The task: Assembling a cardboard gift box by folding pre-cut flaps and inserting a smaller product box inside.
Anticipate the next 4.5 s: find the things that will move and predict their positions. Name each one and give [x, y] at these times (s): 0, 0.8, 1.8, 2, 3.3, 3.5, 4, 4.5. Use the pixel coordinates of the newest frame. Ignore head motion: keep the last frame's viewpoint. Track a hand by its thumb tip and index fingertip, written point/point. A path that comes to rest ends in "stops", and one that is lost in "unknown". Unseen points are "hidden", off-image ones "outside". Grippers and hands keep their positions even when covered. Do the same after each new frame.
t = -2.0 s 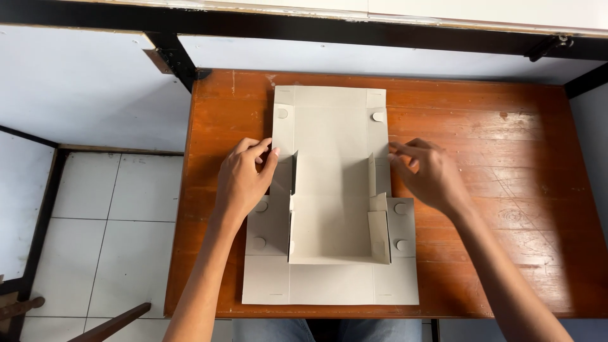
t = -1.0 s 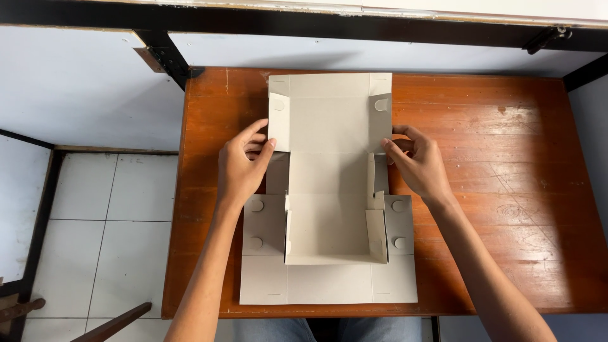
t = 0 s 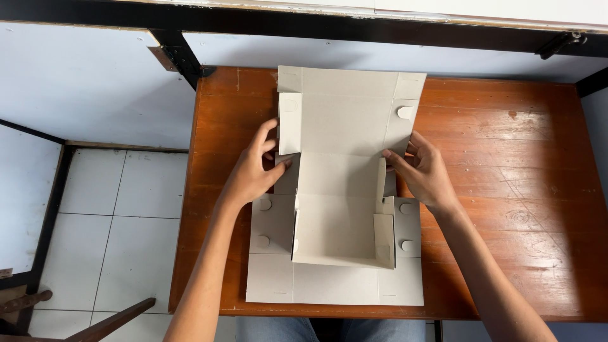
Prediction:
green and grey cardboard gift box: [342, 177] [342, 176] [340, 180] [343, 175] [357, 183] [356, 181] [351, 189] [351, 188]
left hand: [290, 163]/[279, 122] [296, 148]/[287, 153] [302, 154]/[283, 117] [289, 157]/[263, 122] [376, 277]/[392, 241] [383, 274]/[386, 240] [297, 212]/[293, 191] [288, 212]/[295, 183]
right hand: [385, 153]/[386, 138] [393, 143]/[395, 139] [376, 146]/[378, 141] [389, 143]/[391, 140] [400, 186]/[400, 187] [398, 185]/[392, 180] [395, 176]/[410, 189] [392, 180]/[393, 173]

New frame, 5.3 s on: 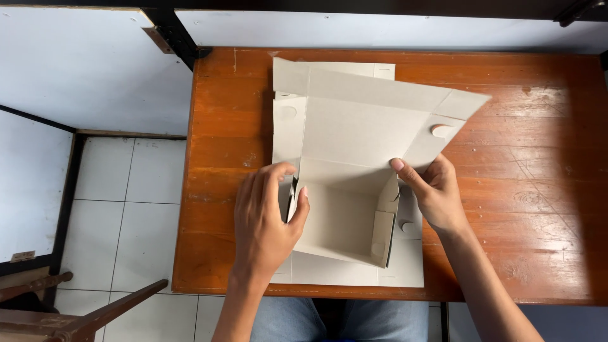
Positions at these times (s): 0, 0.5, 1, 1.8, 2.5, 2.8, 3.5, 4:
green and grey cardboard gift box: [350, 169] [346, 169] [343, 168] [349, 179] [343, 187] stops
left hand: [301, 189]/[294, 168] [392, 257]/[371, 222] [394, 256]/[401, 225] [391, 223]/[374, 203] [381, 219]/[375, 221] [383, 218]/[378, 222] [383, 218]/[377, 225] [384, 218]/[382, 222]
right hand: [395, 165]/[397, 160] [388, 161]/[409, 173] [382, 155]/[405, 170] [383, 184]/[390, 177] [410, 210]/[403, 216] [406, 209]/[403, 224] [396, 211]/[395, 223] [393, 215]/[394, 225]

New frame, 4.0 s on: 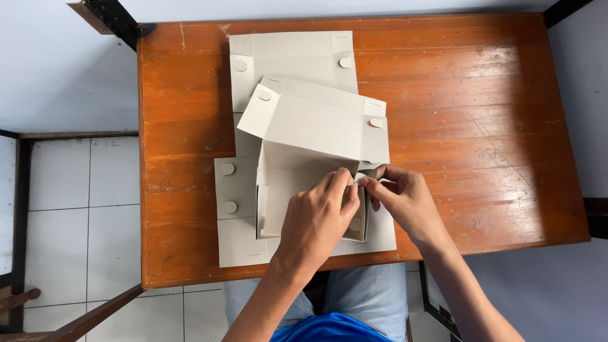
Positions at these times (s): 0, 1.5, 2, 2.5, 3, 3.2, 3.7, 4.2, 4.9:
left hand: [352, 185]/[350, 190] [352, 196]/[355, 187] [346, 216]/[354, 189] [294, 151]/[314, 131] [315, 166]/[328, 149] [312, 166]/[325, 151] [319, 163]/[333, 148] [351, 155]/[354, 173] [268, 225]/[235, 183]
right hand: [362, 182]/[364, 192] [368, 181]/[360, 180] [355, 200]/[353, 179] [345, 194]/[354, 183] [364, 187]/[365, 182] [363, 187]/[367, 185] [357, 183]/[362, 188] [354, 185]/[365, 196] [349, 187]/[368, 196]

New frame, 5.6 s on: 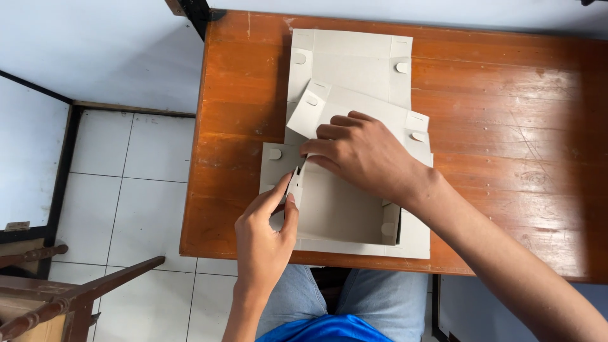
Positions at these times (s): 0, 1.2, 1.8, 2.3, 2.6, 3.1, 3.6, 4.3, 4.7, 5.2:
green and grey cardboard gift box: [353, 166] [349, 185] [351, 185] [351, 181] [351, 188] [352, 181] [335, 174] [315, 177] stops
left hand: [290, 199]/[293, 176] [295, 184]/[294, 165] [289, 174]/[291, 161] [291, 181]/[297, 166] [288, 183]/[294, 166] [295, 180]/[298, 168] [283, 177]/[287, 163] [268, 180]/[276, 164] stops
right hand: [309, 156]/[308, 152] [299, 237]/[302, 183] [283, 246]/[295, 188] [303, 235]/[308, 179] [284, 248]/[302, 190] [300, 207]/[311, 188] [306, 196]/[310, 197] [298, 198]/[305, 199] [298, 198]/[302, 199] [291, 196]/[303, 186]

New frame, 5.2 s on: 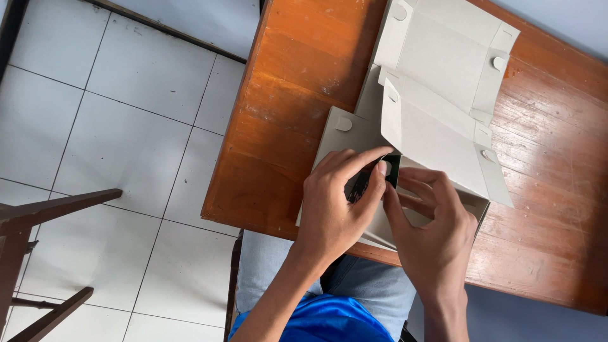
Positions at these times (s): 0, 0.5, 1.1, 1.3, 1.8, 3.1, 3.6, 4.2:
green and grey cardboard gift box: [432, 175] [434, 174] [441, 171] [441, 174] [446, 174] [440, 175] [444, 183] [440, 178]
left hand: [382, 166]/[391, 149] [380, 166]/[379, 162] [385, 165]/[389, 165] [392, 179]/[395, 154] [392, 186]/[389, 162] [385, 176]/[379, 180] [387, 183]/[377, 189] [385, 180]/[372, 189]
right hand: [383, 188]/[399, 179] [385, 191]/[395, 180] [380, 213]/[384, 171] [384, 222]/[387, 178] [424, 192]/[426, 175] [446, 169]/[442, 162] [498, 223]/[494, 237] [484, 206]/[494, 244]

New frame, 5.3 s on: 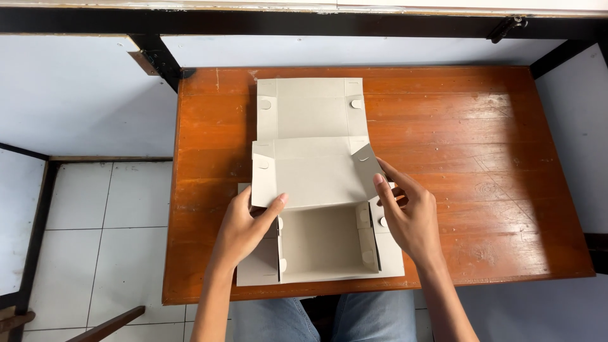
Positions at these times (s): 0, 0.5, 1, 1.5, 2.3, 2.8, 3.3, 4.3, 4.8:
left hand: [288, 196]/[280, 200] [290, 196]/[285, 192] [282, 157]/[263, 114] [372, 157]/[375, 124] [375, 158]/[358, 138] [376, 159]/[356, 139] [228, 152]/[232, 136] [284, 174]/[292, 177] [281, 176]/[285, 174]
right hand: [377, 177]/[379, 164] [361, 167]/[363, 160] [360, 168]/[358, 175] [365, 177]/[362, 182] [360, 196]/[366, 209] [355, 181]/[352, 177] [360, 177]/[353, 155] [415, 156]/[446, 135] [275, 150]/[281, 131]

